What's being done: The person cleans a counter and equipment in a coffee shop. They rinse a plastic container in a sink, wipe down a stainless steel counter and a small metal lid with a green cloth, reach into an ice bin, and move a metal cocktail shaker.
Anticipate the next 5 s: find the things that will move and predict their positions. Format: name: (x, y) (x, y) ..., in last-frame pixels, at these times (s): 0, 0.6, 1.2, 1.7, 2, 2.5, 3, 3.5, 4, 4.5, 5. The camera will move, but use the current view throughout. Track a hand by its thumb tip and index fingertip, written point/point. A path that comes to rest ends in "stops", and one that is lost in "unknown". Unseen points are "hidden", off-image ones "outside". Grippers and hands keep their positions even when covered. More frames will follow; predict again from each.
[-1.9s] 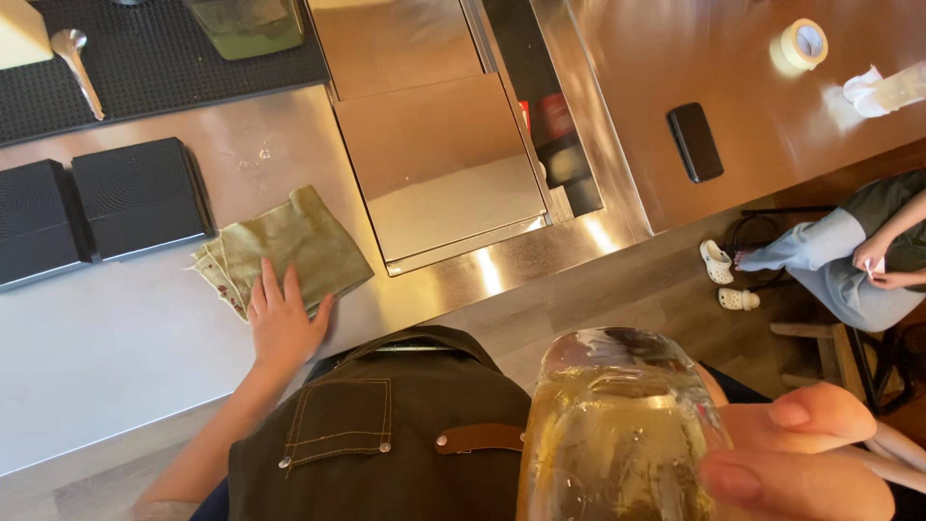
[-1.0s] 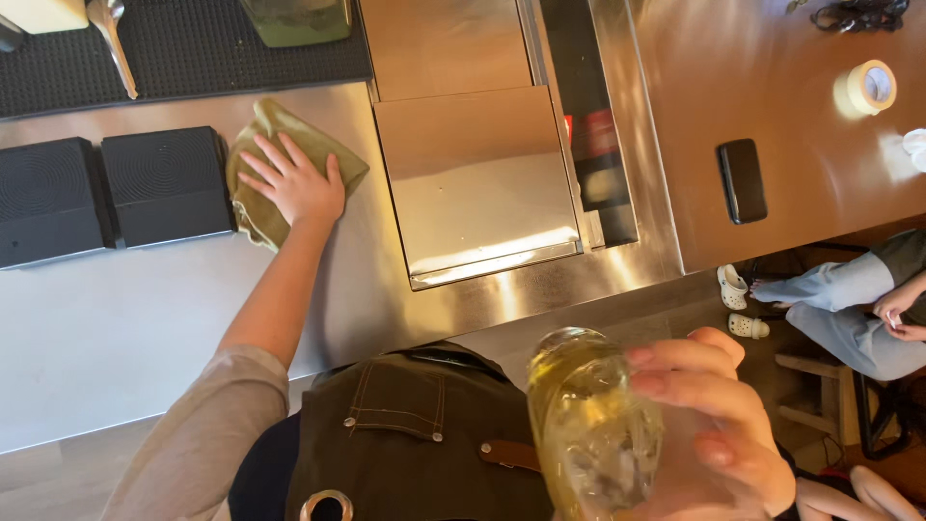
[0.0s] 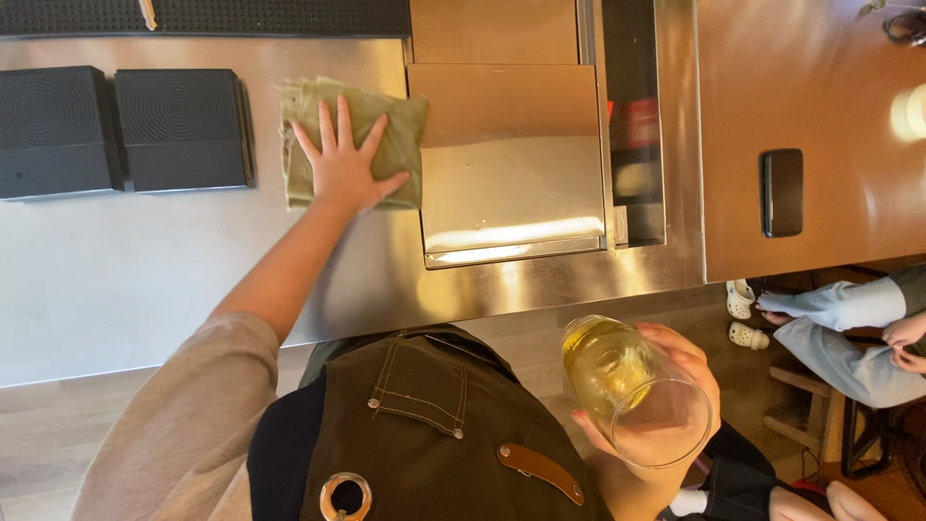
green cloth: (354, 145) (357, 113) stops
drinking glass with yellow drink: (637, 391) (560, 344) (390, 290) (349, 186) (339, 127) (319, 63) (319, 70) stops
left hand: (412, 176)/(385, 115) (396, 231)/(386, 194) (408, 324)/(380, 254) (376, 217)/(333, 164) (372, 161)/(321, 116) (359, 98)/(304, 60) (352, 115)/(283, 73) (413, 284)/(408, 265) (391, 305)/(388, 290) (407, 300)/(401, 284) (527, 251)/(506, 213)
right hand: (576, 417)/(675, 351) (513, 369)/(583, 306) (371, 332)/(389, 246) (489, 314)/(503, 284) (505, 318)/(511, 297) (521, 320)/(528, 304) (511, 312)/(514, 296) (462, 347)/(467, 331) (435, 411)/(446, 393) (477, 368)/(482, 350) (692, 284)/(697, 274)

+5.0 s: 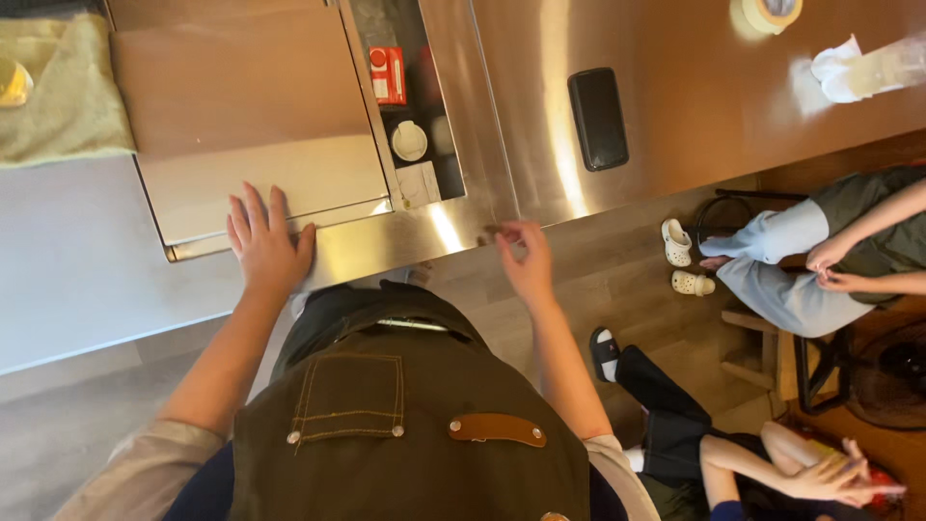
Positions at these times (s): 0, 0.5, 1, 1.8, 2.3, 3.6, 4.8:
sliding steel ice bin lid: (249, 127) (253, 124) (256, 111) (342, 82) stops
metal ice scoop: hidden hidden (286, 187) (286, 187) (310, 210) (326, 201) (313, 187)
left hand: (313, 229)/(276, 190) (300, 165)/(264, 129) (284, 132)/(258, 98) (166, 294)/(127, 291) (122, 338)/(53, 329) (158, 343)/(77, 334) (150, 344)/(71, 335)
right hand: (499, 237)/(502, 226) (572, 179)/(594, 159) (570, 191)/(591, 169) (325, 226)/(322, 229) (297, 223)/(311, 229) (325, 208)/(338, 208) (333, 200)/(342, 209)

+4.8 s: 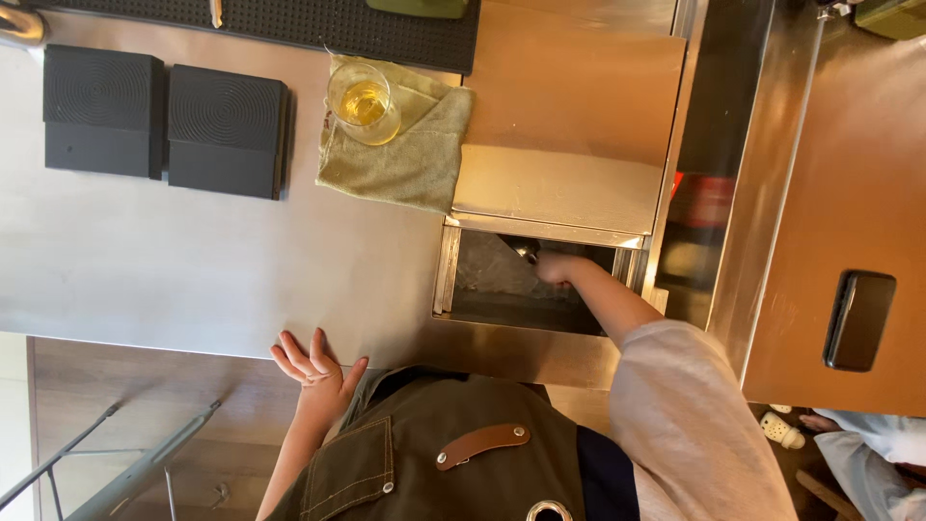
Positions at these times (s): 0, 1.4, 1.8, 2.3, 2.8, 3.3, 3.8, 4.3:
sliding steel ice bin lid: (570, 133) (570, 133) (570, 133) (570, 133) (570, 133) (560, 180) (550, 226) (553, 225)
metal ice scoop: (524, 250) (544, 243) (537, 249) (527, 258) (498, 246) (507, 270) hidden hidden
left hand: (364, 361)/(313, 333) (370, 361)/(318, 326) (371, 361)/(319, 329) (372, 358)/(320, 326) (370, 360)/(316, 329) (374, 355)/(318, 326) (432, 345)/(411, 318) (466, 347)/(452, 323)
right hand: (538, 270)/(541, 281) (559, 254)/(573, 255) (555, 227)/(563, 226) (542, 269)/(556, 285) (508, 254)/(518, 251) (535, 255)/(548, 251) (535, 335)/(546, 321) (678, 357)/(710, 358)

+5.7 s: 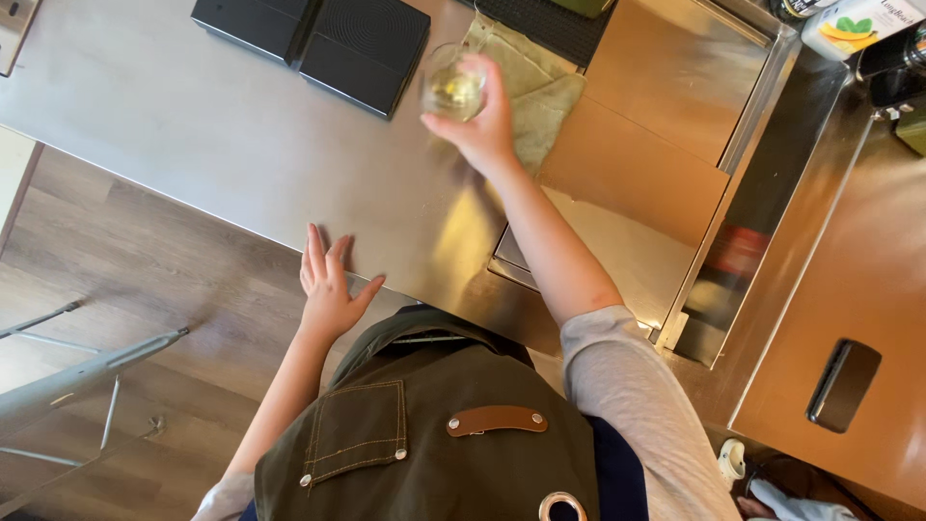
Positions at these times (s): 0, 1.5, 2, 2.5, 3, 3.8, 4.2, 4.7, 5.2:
green cloth: (530, 95) (585, 205) (578, 203) (582, 200) (616, 144) (665, 105) (711, 70) (670, 116) (537, 276)
drinking glass with yellow drink: (453, 85) (380, 144) stops
sliding steel ice bin lid: (615, 224) (615, 224) (615, 224) (615, 224) (620, 186) (608, 213) stops
left hand: (382, 280)/(347, 238) (397, 274)/(354, 221) (393, 274)/(349, 221) (395, 274)/(350, 221) (392, 272)/(348, 220) (507, 299)/(517, 264) (508, 298)/(511, 266) (501, 301)/(509, 266) (512, 299)/(506, 274)
right hand: (423, 117)/(463, 59) (603, 251)/(607, 222) (588, 186)/(592, 188) (532, 233)/(556, 195) (601, 154)/(616, 129) (635, 140)/(657, 97) (687, 69)/(703, 39) (686, 140)/(672, 118) (589, 265)/(580, 253)

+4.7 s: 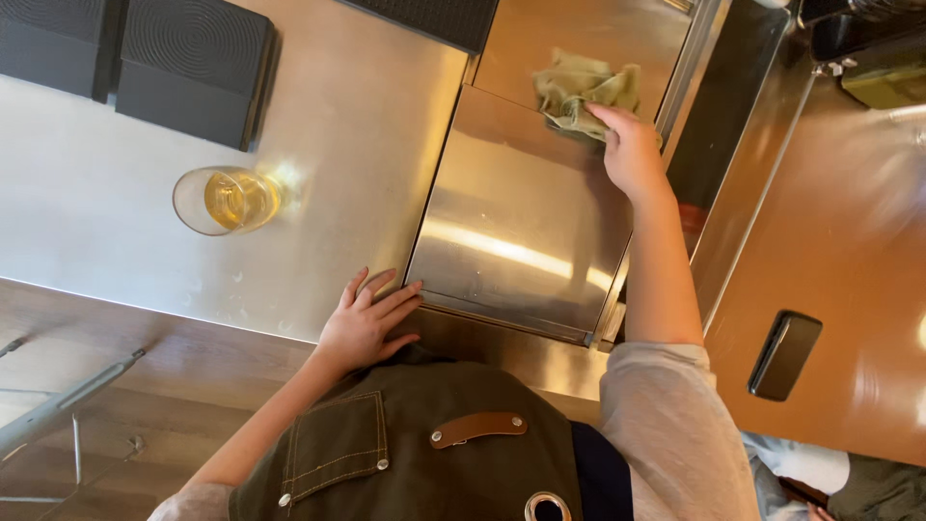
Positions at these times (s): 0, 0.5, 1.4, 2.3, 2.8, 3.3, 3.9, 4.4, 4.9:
green cloth: (587, 98) (456, 296) (592, 77) (596, 124) (452, 315) (429, 375) (383, 162) stops
left hand: (418, 335)/(420, 298) (429, 332)/(419, 306) (420, 332)/(417, 307) (422, 334)/(421, 300) (430, 366)/(425, 314) (403, 395)/(425, 375) (336, 321)/(329, 289) (369, 305)/(364, 291) (484, 362)/(484, 357)
right hand: (604, 130)/(585, 105) (505, 287)/(499, 270) (543, 89)/(552, 67) (641, 115)/(649, 93) (470, 339)/(489, 280) (458, 414)/(426, 310) (442, 235)/(469, 182) (573, 356)/(612, 360) (700, 385)/(735, 402)

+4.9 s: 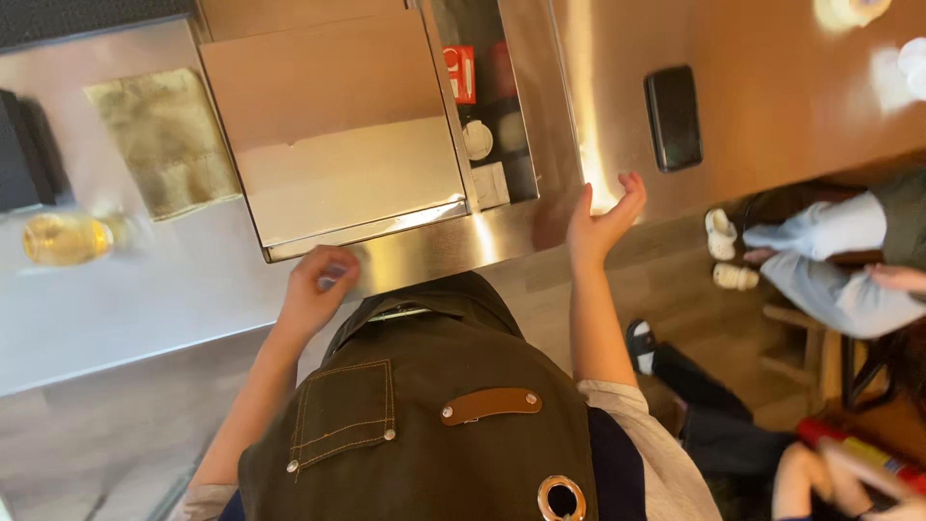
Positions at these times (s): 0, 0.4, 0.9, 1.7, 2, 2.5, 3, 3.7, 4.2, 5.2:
left hand: (359, 270)/(356, 265) (418, 354)/(411, 345) (351, 400)/(349, 396) (161, 499)/(160, 475) outside outside outside outside outside outside
right hand: (587, 185)/(620, 178) (412, 197)/(419, 165) (300, 305)/(285, 280) (91, 447)/(53, 442) (80, 475)/(60, 478) (25, 472)/(14, 464) outside outside outside outside

